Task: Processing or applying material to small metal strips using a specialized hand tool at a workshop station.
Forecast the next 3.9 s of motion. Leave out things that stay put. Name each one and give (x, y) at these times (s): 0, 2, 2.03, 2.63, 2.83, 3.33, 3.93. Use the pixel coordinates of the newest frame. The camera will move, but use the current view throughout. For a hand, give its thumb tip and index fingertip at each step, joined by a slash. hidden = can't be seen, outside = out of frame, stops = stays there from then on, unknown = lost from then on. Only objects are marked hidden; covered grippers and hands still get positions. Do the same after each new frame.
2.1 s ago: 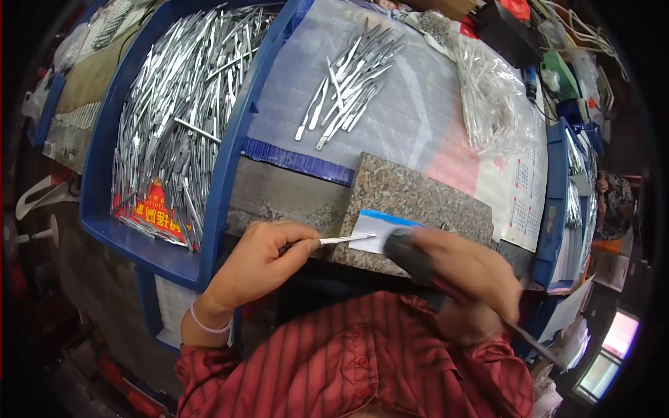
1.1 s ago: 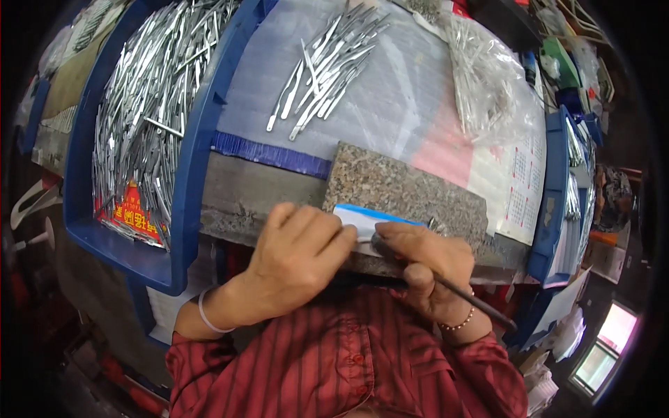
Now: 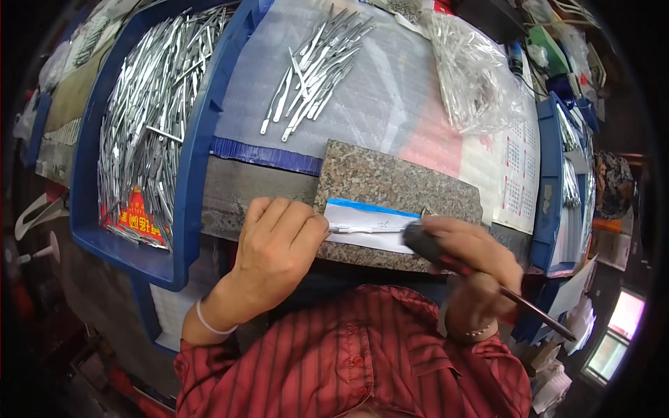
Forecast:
screwdriver with black and red handle: (485, 280) (416, 309) (428, 308) (491, 138) (470, 126) (469, 125) (481, 128)
left hand: (315, 237)/(320, 227) (176, 247)/(174, 245) (181, 244)/(178, 242) (472, 191)/(487, 177) (460, 124)/(464, 117) (431, 123)/(424, 118) (460, 106)/(430, 115)
right hand: (476, 286)/(438, 239) (391, 297)/(381, 294) (401, 295)/(391, 292) (482, 137)/(482, 136) (466, 134)/(462, 131) (469, 135)/(465, 126) (478, 135)/(471, 125)

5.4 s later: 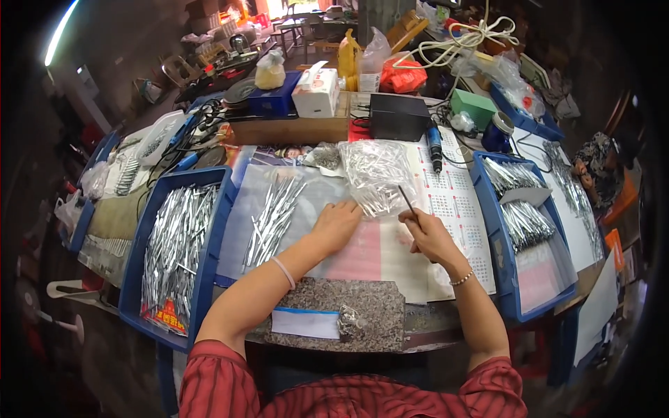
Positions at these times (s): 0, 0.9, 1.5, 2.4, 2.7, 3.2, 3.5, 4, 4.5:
screwdriver with black and red handle: (416, 217) (393, 221) (408, 217) (423, 182) (420, 162) (436, 183) (395, 225) (404, 220) (445, 243)
left hand: (349, 220)/(355, 215) (360, 235)/(362, 231) (365, 226)/(358, 203) (360, 237)/(355, 218) (363, 242)/(363, 226) (358, 231)/(363, 220) (357, 212)/(359, 202) (367, 220)/(370, 200) (351, 202)/(356, 194)
right hand: (407, 222)/(404, 222) (391, 226)/(393, 223) (407, 221)/(404, 209) (405, 182)/(415, 179) (405, 167)/(408, 166) (415, 189)/(424, 175) (396, 229)/(397, 227) (408, 227)/(404, 225) (427, 246)/(421, 240)

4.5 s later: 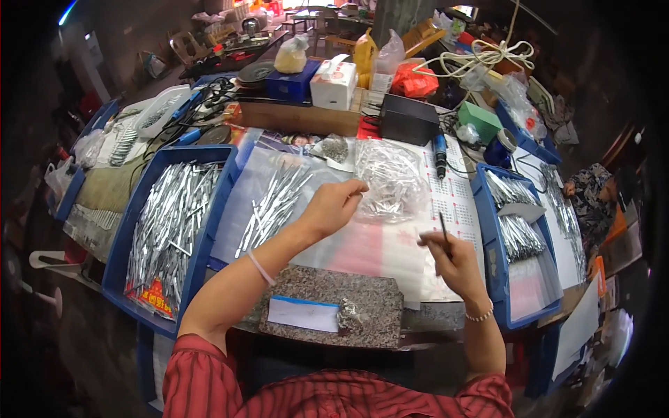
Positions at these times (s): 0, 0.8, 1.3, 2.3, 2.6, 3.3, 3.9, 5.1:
screwdriver with black and red handle: (447, 245) (421, 353) (408, 352) (391, 324) (391, 207) (412, 315) (387, 353) (347, 369)
slim silver metal strip: hidden hidden (254, 229) (332, 355) (302, 359) (316, 351) (317, 355) (311, 354)
thin white plastic strip: hidden hidden hidden hidden hidden (351, 334) (328, 345) (309, 347)
left hand: (359, 196)/(364, 188) (256, 206)/(243, 190) (253, 217)/(245, 195) (322, 373)/(328, 361) (296, 367)/(298, 355) (307, 344)/(312, 336) (288, 330)/(314, 327) (287, 334)/(310, 328)
right hand: (431, 246)/(425, 240) (400, 350)/(394, 345) (382, 348)/(377, 341) (367, 335)/(367, 333) (388, 211)/(387, 206) (376, 329)/(378, 321) (352, 356)/(354, 351) (333, 359)/(322, 353)

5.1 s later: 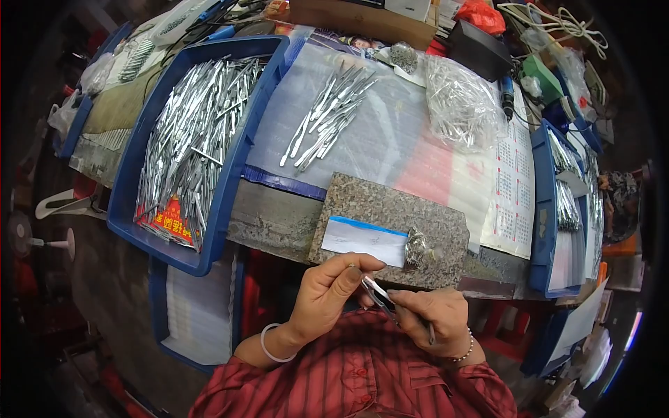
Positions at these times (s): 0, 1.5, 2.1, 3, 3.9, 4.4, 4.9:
screwdriver with black and red handle: (418, 319) (425, 283) (414, 295) (456, 264) (385, 256) (402, 280) (414, 270)
slim silver metal strip: (378, 297) (318, 262) (319, 247) (360, 245) (335, 248) (342, 243) (335, 247)
left hand: (353, 271)/(377, 263) (299, 266)/(305, 267) (299, 249)/(303, 254) (339, 254)/(346, 239) (321, 255)/(326, 245) (323, 250)/(326, 242) (317, 255)/(322, 245)
right hand: (400, 304)/(392, 297) (390, 296)/(389, 267) (368, 290)/(369, 253) (458, 257)/(425, 250) (341, 258)/(349, 245) (384, 312)/(372, 245) (367, 261)/(371, 243)

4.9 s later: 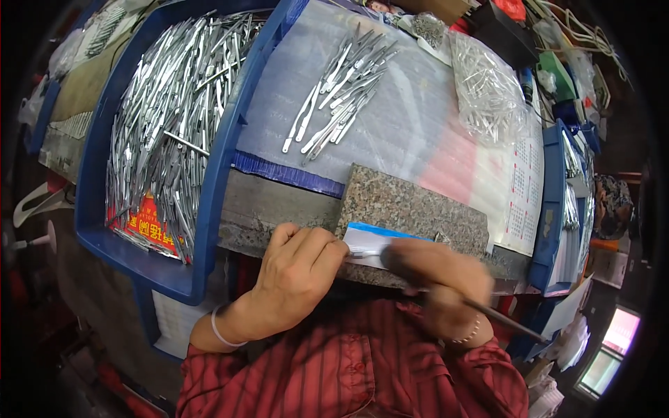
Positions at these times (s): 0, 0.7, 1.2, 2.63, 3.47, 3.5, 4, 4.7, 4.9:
screwdriver with black and red handle: (460, 298) (491, 286) (476, 301) (395, 324) (422, 334) (425, 331) (409, 319) (448, 291) (460, 292)
slim silver metal strip: (355, 254) (383, 282) (411, 312) hidden hidden hidden hidden hidden hidden
slim silver metal strip: (301, 115) (301, 115) (301, 115) hidden (295, 117) (297, 113) (331, 175) (398, 312) (414, 316)
left hand: (334, 262)/(340, 251) (337, 293)/(340, 291) (372, 318)/(382, 324) (179, 246)/(175, 245) (287, 126)/(288, 119) (286, 118)/(286, 113) (291, 138)/(283, 139) (386, 323)/(390, 298) (408, 327)/(415, 319)
right hand: (407, 285)/(410, 262) (486, 279)/(463, 270) (453, 301)/(444, 293) (361, 327)/(357, 318) (398, 340)/(393, 327) (402, 338)/(397, 326) (395, 331)/(388, 314) (446, 299)/(435, 286) (435, 307)/(429, 299)

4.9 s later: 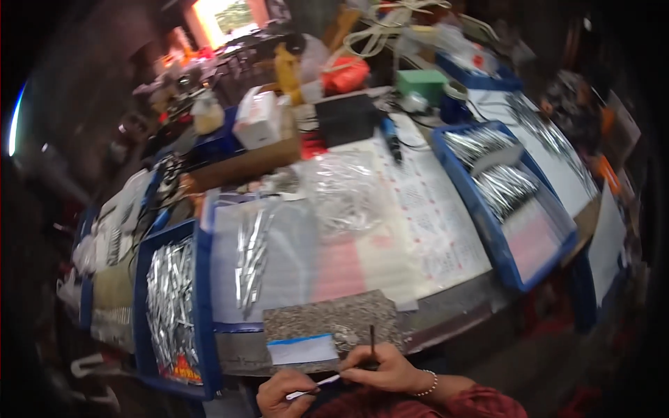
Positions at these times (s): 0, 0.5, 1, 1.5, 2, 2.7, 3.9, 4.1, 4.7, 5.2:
screwdriver with black and red handle: (372, 357) (402, 246) (360, 212) (363, 184) (369, 368) (347, 391) (337, 413) (336, 387) (301, 358) (329, 356)
slim silver metal strip: (317, 385) (272, 389) (265, 401) (282, 403) (300, 389) (286, 391) (283, 400) (277, 386) (262, 366) (252, 365)
thin white plastic strip: hidden hidden hidden hidden (320, 373) (306, 383) hidden hidden hidden hidden
left hand: (313, 392)/(313, 386) (277, 397)/(280, 386) (271, 395)/(272, 391) (287, 392)/(288, 388) (303, 378)/(304, 367) (278, 376)/(299, 369) (301, 400)/(313, 400) (283, 389)/(293, 391) (268, 368)/(275, 370) (265, 378)/(270, 374)
right hand: (346, 376)/(340, 372) (379, 259)/(382, 255) (364, 218)/(365, 214) (366, 190)/(369, 189) (340, 376)/(336, 365) (328, 391)/(315, 383) (333, 402)/(309, 398) (318, 392)/(303, 370) (285, 364)/(280, 355) (317, 355)/(318, 346)

